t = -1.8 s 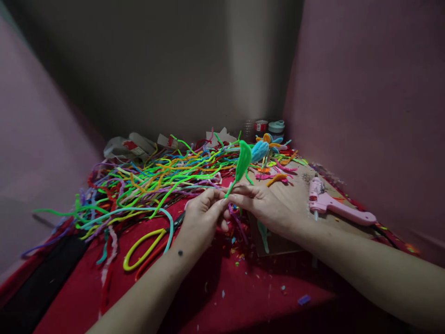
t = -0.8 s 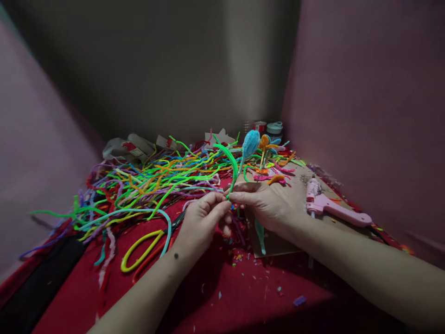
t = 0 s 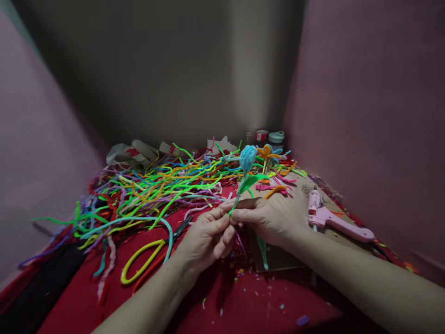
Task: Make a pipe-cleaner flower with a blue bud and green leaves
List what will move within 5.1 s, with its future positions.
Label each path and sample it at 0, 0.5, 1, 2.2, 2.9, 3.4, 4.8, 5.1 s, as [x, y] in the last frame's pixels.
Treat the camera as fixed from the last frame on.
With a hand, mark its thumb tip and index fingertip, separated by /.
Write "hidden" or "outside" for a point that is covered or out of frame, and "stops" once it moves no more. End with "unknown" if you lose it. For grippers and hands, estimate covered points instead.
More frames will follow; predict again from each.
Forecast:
blue pipe-cleaner flower with green leaf: [243, 181] [251, 180] [242, 176] [227, 186] [238, 177] [252, 170] stops
left hand: [234, 214]/[241, 206] [236, 218]/[239, 213] [238, 215]/[239, 226] [235, 200]/[235, 190] [226, 193]/[222, 180] [243, 208]/[242, 210] [240, 203]/[242, 215] [239, 206]/[240, 211]
right hand: [233, 216]/[235, 220] [233, 212]/[237, 212] [225, 214]/[235, 220] [228, 228]/[226, 229] [230, 210]/[233, 217] [238, 196]/[241, 205] [239, 203]/[239, 200] [238, 199]/[240, 201]

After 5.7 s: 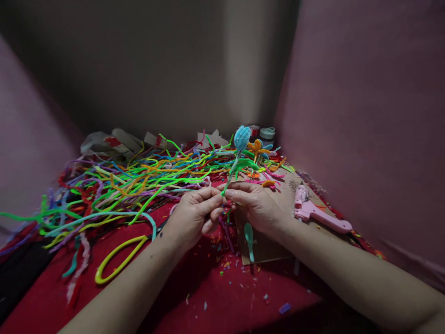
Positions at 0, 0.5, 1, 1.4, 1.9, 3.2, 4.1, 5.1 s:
blue pipe-cleaner flower with green leaf: [235, 164] [238, 167] [239, 167] [239, 167] [241, 168] [246, 172] [238, 168] [233, 164]
left hand: [226, 195]/[225, 205] [227, 195]/[229, 210] [222, 199]/[221, 209] [226, 196]/[222, 205] [225, 196]/[224, 208] [229, 197]/[231, 213] [226, 200]/[226, 205] [223, 196]/[222, 204]

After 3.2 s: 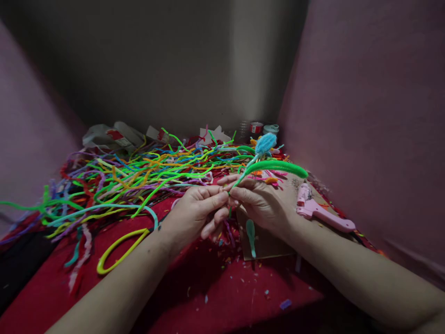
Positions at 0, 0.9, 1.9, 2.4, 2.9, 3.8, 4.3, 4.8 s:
blue pipe-cleaner flower with green leaf: [250, 167] [242, 163] [236, 159] [232, 153] [228, 153] [232, 177] [234, 186] [234, 187]
scissors with yellow and red handles: [131, 245] [131, 245] [131, 245] [131, 245] [131, 245] [131, 245] [164, 223] [142, 246]
small roll of tape: hidden hidden hidden [239, 187] [238, 191] [244, 202] stops
left hand: [232, 192]/[234, 207] [229, 195]/[228, 200] [226, 191]/[224, 199] [218, 186]/[222, 193] [214, 183]/[218, 188] [223, 194]/[224, 201] [159, 235]/[158, 238] [147, 247]/[143, 247]
right hand: [230, 189]/[224, 191] [226, 191]/[219, 187] [224, 192]/[223, 189] [229, 186]/[222, 192] [230, 183]/[223, 189] [229, 193]/[231, 203] [232, 196]/[233, 206] [236, 195]/[234, 204]

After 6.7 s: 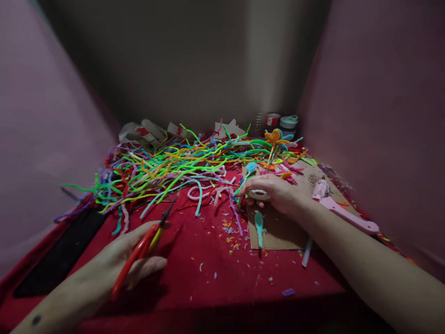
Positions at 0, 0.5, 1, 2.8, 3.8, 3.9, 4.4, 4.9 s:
blue pipe-cleaner flower with green leaf: [245, 179] [244, 179] [245, 178] [244, 182] [249, 169] [246, 168] [240, 168] [234, 159]
scissors with yellow and red handles: [146, 245] [212, 236] [214, 230] [163, 231] stops
left hand: [166, 258]/[170, 230] [227, 248]/[227, 258] [230, 243]/[227, 254] [225, 201]/[234, 201] [242, 194]/[235, 190] [244, 195]/[237, 195] [237, 193]/[234, 198] [235, 185]/[231, 188]

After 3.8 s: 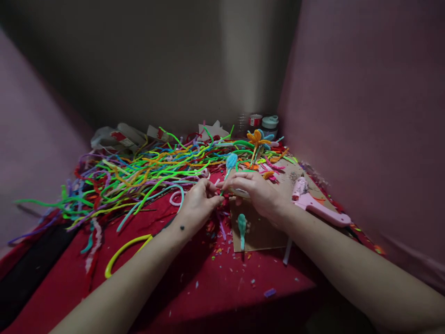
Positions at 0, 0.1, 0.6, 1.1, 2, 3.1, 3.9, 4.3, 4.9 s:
blue pipe-cleaner flower with green leaf: [229, 172] [225, 171] [219, 172] [213, 163] [214, 183] [214, 183] [217, 185] [216, 174] [221, 165]
small roll of tape: [240, 192] [239, 193] [235, 193] [233, 192] [235, 201] [228, 198] [249, 197] hidden hidden
left hand: [224, 198]/[217, 194] [226, 198]/[219, 199] [219, 197]/[215, 203] [215, 190]/[211, 193] [209, 187]/[210, 184] [212, 208]/[207, 210] [223, 206]/[213, 215] [221, 201]/[213, 210] [224, 205]/[221, 213]
right hand: [228, 186]/[225, 192] [228, 186]/[224, 191] [227, 184]/[222, 191] [222, 191]/[218, 195] [230, 197]/[218, 199] [218, 205]/[210, 193] [241, 205]/[241, 202] [232, 194]/[230, 199] [224, 196]/[230, 203]

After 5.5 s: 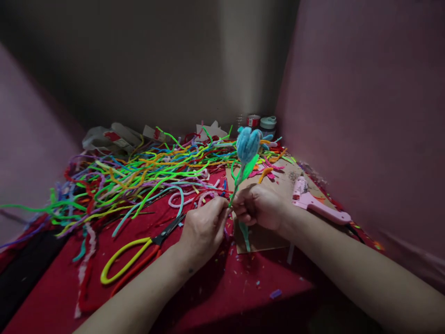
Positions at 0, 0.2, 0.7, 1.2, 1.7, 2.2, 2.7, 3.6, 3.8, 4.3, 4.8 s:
blue pipe-cleaner flower with green leaf: [243, 167] [243, 169] [229, 166] [221, 167] [225, 166] [231, 165] [221, 169] [209, 167] [209, 168] [204, 175] [198, 176]
left hand: [228, 211]/[230, 216] [227, 213]/[230, 218] [229, 208]/[228, 215] [231, 205]/[223, 214] [230, 207]/[226, 217] [234, 210]/[230, 219] [227, 198]/[226, 198] [225, 200]/[222, 203] [225, 201]/[223, 200] [228, 205]/[218, 210] [227, 201]/[215, 210]
right hand: [236, 203]/[243, 205] [235, 204]/[239, 205] [230, 200]/[235, 203] [230, 202]/[228, 199] [227, 200]/[229, 202] [226, 201]/[231, 205] [219, 204]/[227, 207] [217, 210]/[219, 212] [217, 208]/[219, 210] [216, 211]/[223, 220] [213, 210]/[217, 216]

